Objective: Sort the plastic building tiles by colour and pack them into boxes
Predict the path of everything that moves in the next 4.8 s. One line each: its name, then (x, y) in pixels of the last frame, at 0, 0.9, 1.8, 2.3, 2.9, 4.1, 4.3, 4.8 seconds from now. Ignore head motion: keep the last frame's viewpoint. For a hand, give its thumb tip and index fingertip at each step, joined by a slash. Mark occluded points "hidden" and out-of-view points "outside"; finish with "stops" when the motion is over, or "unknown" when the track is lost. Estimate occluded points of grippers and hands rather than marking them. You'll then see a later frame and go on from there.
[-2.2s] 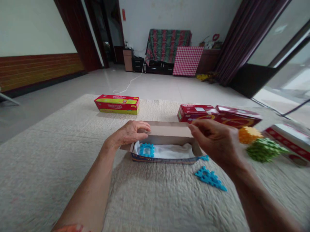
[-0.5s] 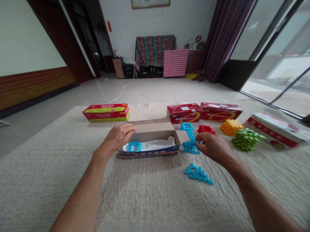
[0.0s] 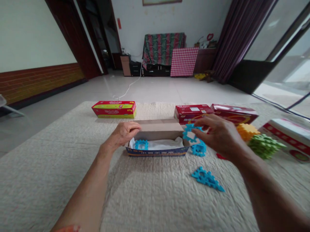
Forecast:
blue square frame tile: (192, 134) (159, 145) (159, 145) (159, 145) hidden hidden hidden hidden
blue square frame tile: (199, 150) hidden (198, 150) (194, 130) (158, 143) stops
solid blue square tile: hidden hidden hidden hidden hidden (197, 146) (198, 147) (204, 157)
right hand: (193, 129)/(193, 129) (168, 134)/(167, 135) (203, 147)/(202, 144) (197, 127)/(197, 125) (162, 137)/(162, 137) (203, 145)/(200, 140) (203, 145)/(200, 140) (210, 152)/(209, 155)

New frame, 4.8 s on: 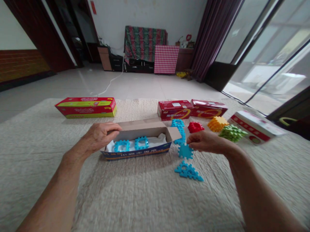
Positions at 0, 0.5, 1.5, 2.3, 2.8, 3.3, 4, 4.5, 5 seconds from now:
solid blue square tile: (186, 151) (183, 151) (160, 134) (157, 141) stops
blue window tile: hidden hidden hidden (179, 138) (179, 140) (181, 147) (175, 128) (121, 140) (124, 145)
left hand: (118, 132)/(122, 132) (118, 132)/(122, 132) (117, 131)/(123, 132) (118, 132)/(122, 133) (119, 132)/(122, 132) (119, 132)/(122, 132) (113, 129)/(120, 129) (108, 127)/(118, 127) (110, 128)/(119, 128)
right hand: (191, 145)/(190, 148) (188, 156)/(183, 149) (161, 140)/(159, 132) (184, 140)/(181, 132) (184, 138)/(182, 135) (185, 151)/(184, 146) (175, 136)/(177, 129) (123, 145)/(122, 138) (143, 131)/(143, 134)

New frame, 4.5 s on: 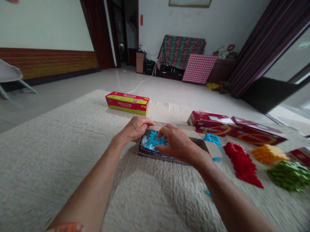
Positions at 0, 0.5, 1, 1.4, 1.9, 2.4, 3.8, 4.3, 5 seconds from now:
blue window tile: (156, 140) (158, 145) (158, 145) (157, 145) (153, 146) stops
blue window tile: hidden hidden hidden hidden hidden hidden (213, 153) (217, 168) (238, 149)
right hand: (159, 146)/(158, 138) (183, 138)/(181, 141) (171, 141)/(166, 144) (166, 142)/(164, 148) (162, 143)/(156, 148) (156, 141)/(151, 146) (219, 153)/(219, 151) (226, 166)/(226, 166) (230, 155)/(230, 146)

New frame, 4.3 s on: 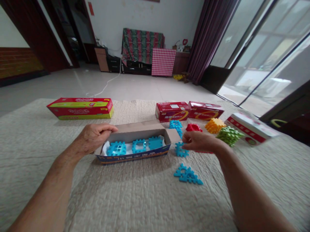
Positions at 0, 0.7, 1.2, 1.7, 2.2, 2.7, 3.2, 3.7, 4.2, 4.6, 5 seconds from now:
blue window tile: (182, 150) (191, 129) (141, 141) (137, 147) stops
blue arch tile: hidden hidden hidden hidden hidden (176, 127) (176, 127) (177, 147) (177, 147) (159, 137) (156, 143)
right hand: (186, 146)/(186, 146) (185, 136)/(185, 128) (140, 146)/(138, 138) (145, 141)/(144, 135) (183, 129)/(180, 125) (181, 130)/(181, 128) (180, 132)/(180, 131) (183, 141)/(182, 141) (182, 151)/(177, 144) (168, 143)/(163, 133) (165, 140)/(160, 136)

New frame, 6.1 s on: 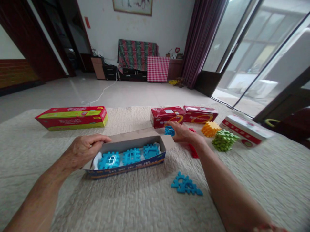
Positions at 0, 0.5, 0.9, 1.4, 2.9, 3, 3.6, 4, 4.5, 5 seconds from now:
blue window tile: (170, 131) (169, 132) (174, 138) (180, 144) (108, 158) stops
blue window tile: hidden hidden hidden hidden (175, 151) (176, 149) (179, 144) (179, 145) (136, 149) (131, 157)
left hand: (102, 143)/(110, 142) (102, 143)/(109, 143) (102, 143)/(109, 143) (102, 145)/(110, 143) (98, 137)/(107, 133) (98, 137)/(107, 134) (103, 138)/(107, 134) stops
right hand: (167, 138)/(164, 126) (167, 141)/(162, 131) (176, 147)/(167, 135) (184, 152)/(173, 138) (110, 156)/(103, 141) (127, 142)/(124, 133) (183, 148)/(177, 140) (182, 148)/(178, 143) (139, 156)/(134, 149) (134, 157)/(130, 149)

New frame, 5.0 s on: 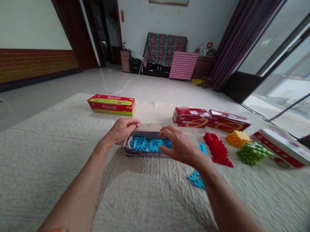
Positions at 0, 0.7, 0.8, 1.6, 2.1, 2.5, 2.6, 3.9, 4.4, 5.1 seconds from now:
blue square cutout tile: (202, 149) (201, 149) (200, 150) (175, 141) (173, 145) stops
solid blue toothed tile: hidden hidden hidden hidden hidden (200, 151) (200, 151) (200, 151) (201, 149) (179, 135)
right hand: (163, 145)/(159, 138) (204, 154)/(200, 150) (203, 153)/(200, 150) (180, 145)/(176, 139) (182, 145)/(178, 138) (192, 138)/(186, 139) (189, 138)/(182, 140) (199, 139)/(195, 140) (203, 152)/(198, 149) (186, 139)/(183, 130)

